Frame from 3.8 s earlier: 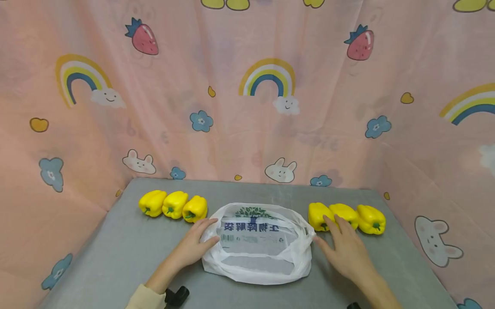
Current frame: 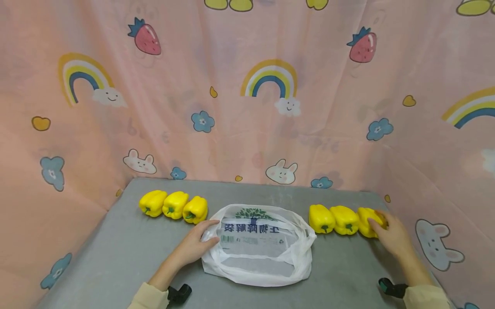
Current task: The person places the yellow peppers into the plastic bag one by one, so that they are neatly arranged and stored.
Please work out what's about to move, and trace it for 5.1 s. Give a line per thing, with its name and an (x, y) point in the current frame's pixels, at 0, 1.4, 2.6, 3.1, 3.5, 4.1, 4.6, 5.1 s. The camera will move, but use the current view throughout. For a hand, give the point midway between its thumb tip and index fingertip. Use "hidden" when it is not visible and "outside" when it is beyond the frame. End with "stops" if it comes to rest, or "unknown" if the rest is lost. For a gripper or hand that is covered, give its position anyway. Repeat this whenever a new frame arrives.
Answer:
yellow bell pepper: (370, 222) (376, 219) (344, 212) (328, 211) (315, 211) (297, 210) (282, 212) (267, 215)
right hand: (378, 214) (381, 213) (350, 206) (333, 206) (320, 206) (302, 205) (286, 208) (271, 210)

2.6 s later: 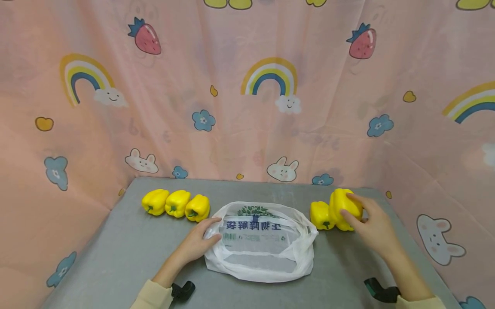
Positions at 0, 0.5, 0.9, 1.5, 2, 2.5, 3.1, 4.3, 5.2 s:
yellow bell pepper: (345, 208) (329, 207) (316, 207) (298, 207) (284, 209) (268, 212) (256, 215) (241, 220) (237, 220)
right hand: (351, 202) (335, 202) (321, 203) (303, 202) (287, 205) (272, 208) (259, 208) (244, 212) (246, 212)

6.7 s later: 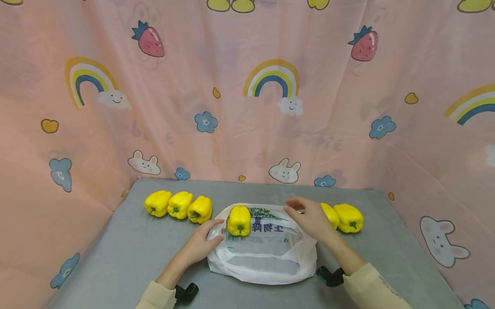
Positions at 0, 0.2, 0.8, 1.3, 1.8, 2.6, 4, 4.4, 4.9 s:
yellow bell pepper: (349, 218) (349, 218) (349, 218) (349, 218) (349, 218) (347, 216) (351, 213) (351, 209) (344, 207)
right hand: (291, 205) (299, 204) (325, 203) (345, 203) (355, 200) (354, 208) (357, 208) (357, 204) (350, 200)

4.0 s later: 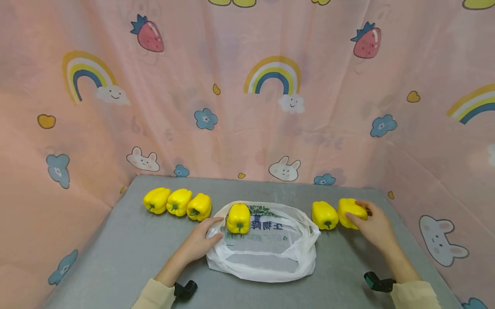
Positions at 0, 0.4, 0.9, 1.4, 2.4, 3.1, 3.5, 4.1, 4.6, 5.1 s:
yellow bell pepper: (352, 213) (352, 209) (345, 206) (331, 204) (296, 207) (277, 211) (269, 214) (262, 218) stops
right hand: (357, 206) (357, 203) (350, 199) (337, 196) (303, 202) (282, 206) (275, 208) (267, 211) (264, 213) (271, 210)

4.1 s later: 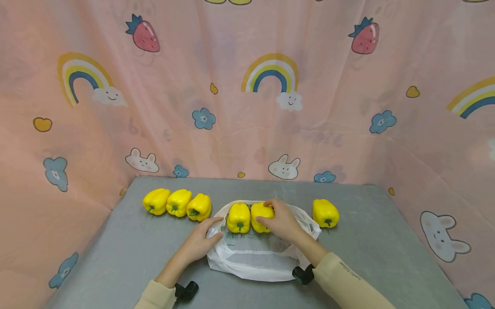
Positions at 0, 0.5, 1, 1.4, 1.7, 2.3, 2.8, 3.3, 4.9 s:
right hand: (267, 210) (265, 212) (271, 209) (280, 202) (289, 197) (314, 191) (329, 192) (336, 198) (330, 203)

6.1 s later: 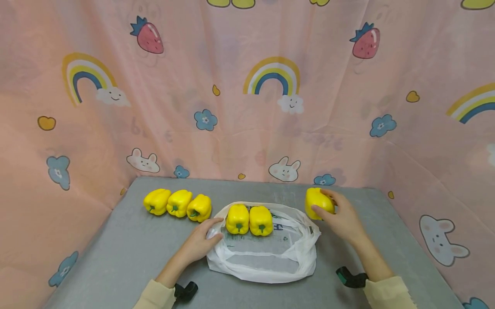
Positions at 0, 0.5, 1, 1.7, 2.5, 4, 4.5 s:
yellow bell pepper: (319, 203) (310, 205) (299, 210) (287, 216) (283, 219) stops
right hand: (324, 197) (315, 199) (302, 204) (290, 210) (287, 212) (309, 222) (308, 227)

